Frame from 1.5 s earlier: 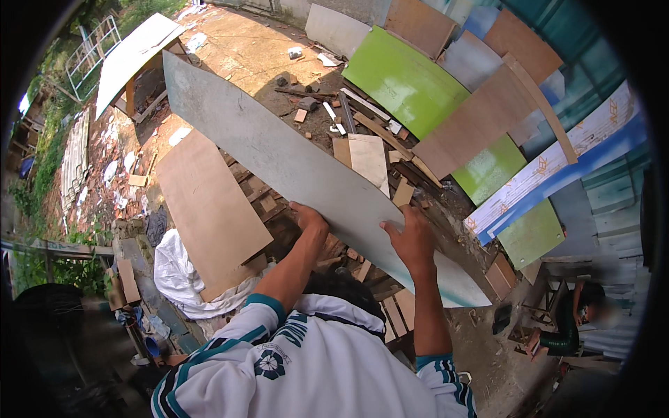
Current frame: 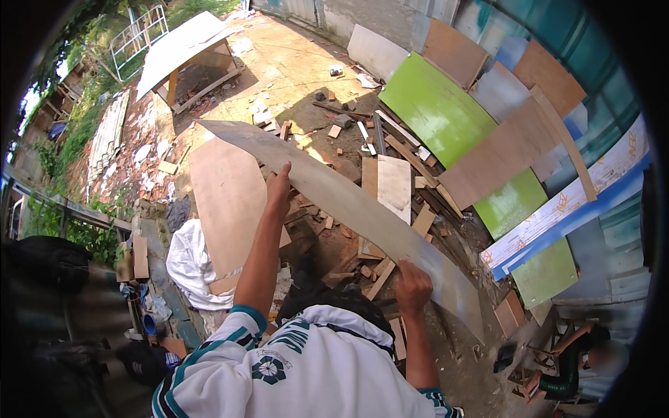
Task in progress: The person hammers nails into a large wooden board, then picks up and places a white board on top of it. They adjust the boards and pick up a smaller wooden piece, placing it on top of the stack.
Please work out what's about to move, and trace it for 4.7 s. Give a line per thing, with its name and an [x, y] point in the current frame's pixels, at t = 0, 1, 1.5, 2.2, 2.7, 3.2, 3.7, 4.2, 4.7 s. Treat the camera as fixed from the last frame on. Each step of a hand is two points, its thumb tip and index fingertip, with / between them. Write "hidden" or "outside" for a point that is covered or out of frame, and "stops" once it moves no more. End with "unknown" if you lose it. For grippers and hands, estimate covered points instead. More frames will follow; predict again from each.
long pale blue-white board: [350, 207] [342, 228] [340, 254] [405, 249] [422, 244] [383, 246] [359, 243] stops
left hand: [290, 162]/[290, 167] [282, 213]/[283, 210] [298, 236]/[298, 234] [278, 268]/[282, 272] [266, 299]/[271, 310] [291, 256]/[276, 249] [288, 243]/[271, 222] stops
right hand: [407, 274]/[403, 260] [416, 287]/[410, 271] [402, 293]/[401, 284] [443, 292]/[444, 291] [453, 293]/[455, 292] [418, 289]/[421, 288] [392, 274]/[394, 273] [382, 258]/[384, 258] [384, 260]/[386, 260]

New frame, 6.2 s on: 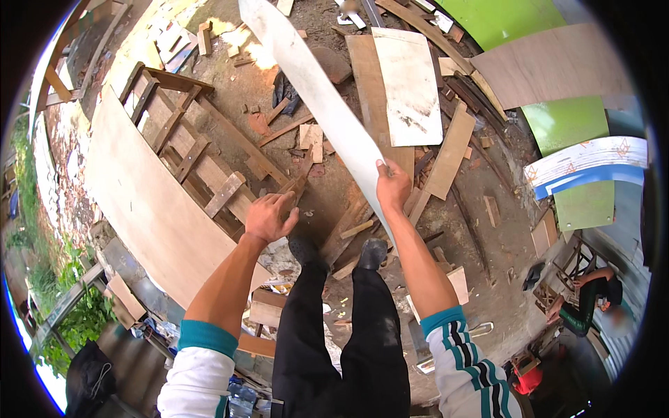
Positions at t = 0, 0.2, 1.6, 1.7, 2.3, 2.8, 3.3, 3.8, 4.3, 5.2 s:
long pale blue-white board: [340, 123] [314, 124] [513, 157] [518, 175] [509, 172] stops
narrow brown plywood plank: [372, 102] [372, 102] [372, 102] [372, 102] [372, 102] [380, 128] [407, 126] [421, 279] [378, 359] [343, 352]
left hand: [294, 210]/[290, 193] [295, 211]/[291, 195] [280, 205]/[278, 190] [283, 201]/[279, 187] [282, 200]/[274, 185] [295, 207]/[282, 190] [292, 203]/[284, 193] [329, 216]/[315, 192] [354, 329]/[362, 279] [250, 406]/[301, 334]
right hand: [383, 161]/[387, 160] [352, 151]/[356, 150] [537, 223]/[539, 224] [542, 244]/[549, 250] [385, 200]/[390, 197] [373, 170]/[378, 169] [428, 175]/[430, 169] [434, 341]/[439, 325] [349, 403]/[354, 399] outside/[440, 407]

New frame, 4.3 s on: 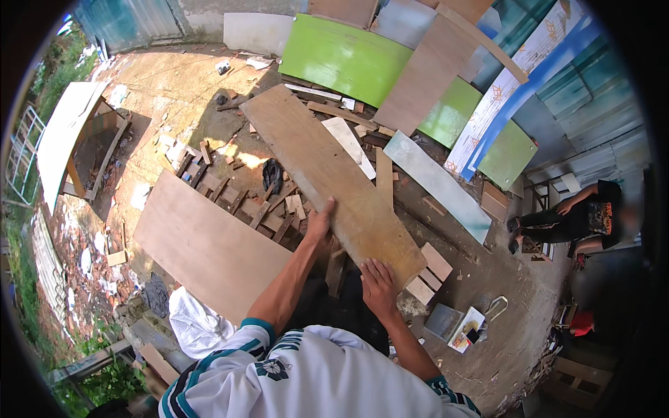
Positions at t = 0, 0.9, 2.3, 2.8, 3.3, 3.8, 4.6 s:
narrow brown plywood plank: [332, 176] [313, 172] [317, 171] [318, 163] [330, 187] [284, 196] [225, 187]
left hand: [332, 198]/[332, 196] [302, 194]/[313, 190] [256, 176]/[266, 179] [273, 172]/[275, 172] [274, 202]/[286, 206] [250, 256]/[254, 261] [241, 224]/[214, 231]
right hand: [364, 279]/[363, 267] [378, 198]/[389, 214] [400, 181]/[411, 190] [405, 176]/[415, 187] [393, 179]/[406, 190] [325, 186]/[343, 195] [259, 184]/[273, 191]

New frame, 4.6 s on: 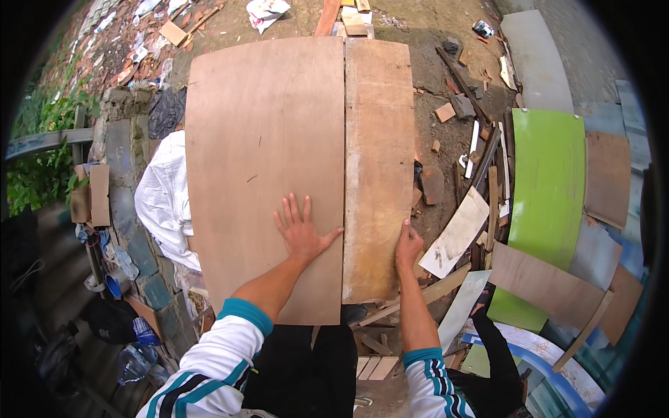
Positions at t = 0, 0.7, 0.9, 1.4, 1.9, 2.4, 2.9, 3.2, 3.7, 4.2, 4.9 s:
narrow brown plywood plank: [378, 167] [376, 168] [379, 166] [379, 174] [378, 185] [371, 206] [366, 207] [365, 205] [374, 194] [370, 172] [374, 174]
right hand: [406, 220]/[405, 241] [385, 220]/[409, 209] [349, 238]/[369, 209] [342, 246]/[351, 211] [339, 248]/[349, 214] [377, 284]/[399, 279] [383, 286]/[385, 281] [384, 280]/[384, 277] [382, 283]/[384, 281] [375, 287]/[377, 288] [383, 278]/[385, 277]

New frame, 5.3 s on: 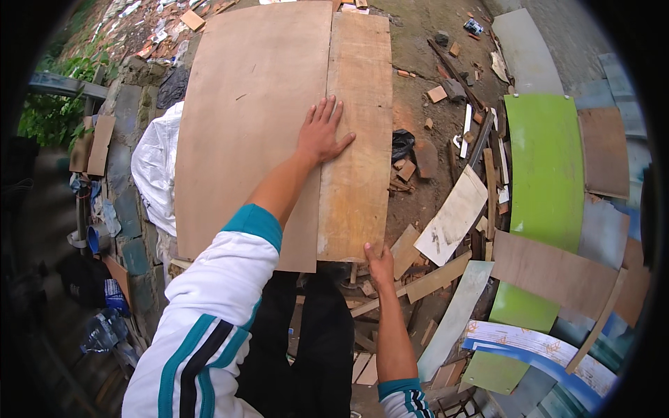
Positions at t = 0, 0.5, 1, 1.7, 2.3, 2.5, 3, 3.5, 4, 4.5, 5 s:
narrow brown plywood plank: [359, 131] [356, 132] [357, 132] [362, 132] [337, 133] [340, 131] [361, 114] [367, 115] [361, 123] [352, 115] [354, 119]
left hand: [352, 134]/[337, 101] [348, 133]/[331, 104] [347, 140]/[333, 111] [348, 144]/[334, 115] [338, 142]/[327, 112] [338, 142]/[328, 111] [343, 144]/[334, 117] [349, 146]/[344, 123] [345, 154]/[340, 131] [336, 106]/[316, 125] unknown
right hand: [366, 244]/[371, 243] [359, 230]/[373, 220] [359, 237]/[369, 234] [359, 241]/[365, 236] [349, 237]/[365, 242] [366, 235]/[381, 238] [406, 155]/[415, 144] [367, 61]/[386, 47] [372, 65]/[375, 60] [373, 61]/[376, 67] [344, 29]/[345, 36]

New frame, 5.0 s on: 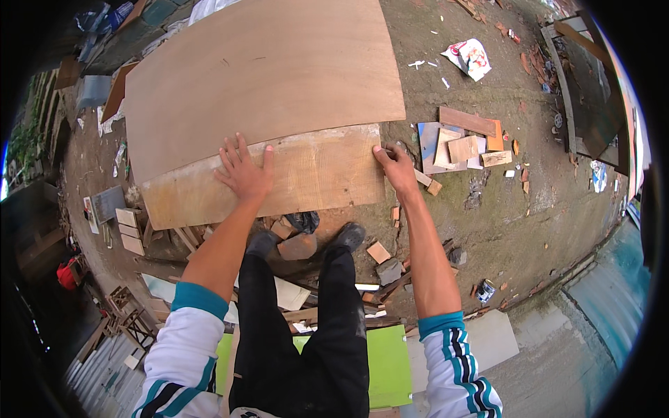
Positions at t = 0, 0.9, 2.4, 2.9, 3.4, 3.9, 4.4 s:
narrow brown plywood plank: [272, 178] [261, 198] stops
right hand: [377, 146]/[379, 148] [307, 174]/[332, 131] [292, 184]/[309, 131] [289, 192]/[315, 134] [248, 153]/[273, 122] [217, 143]/[236, 114] [210, 150]/[218, 124]

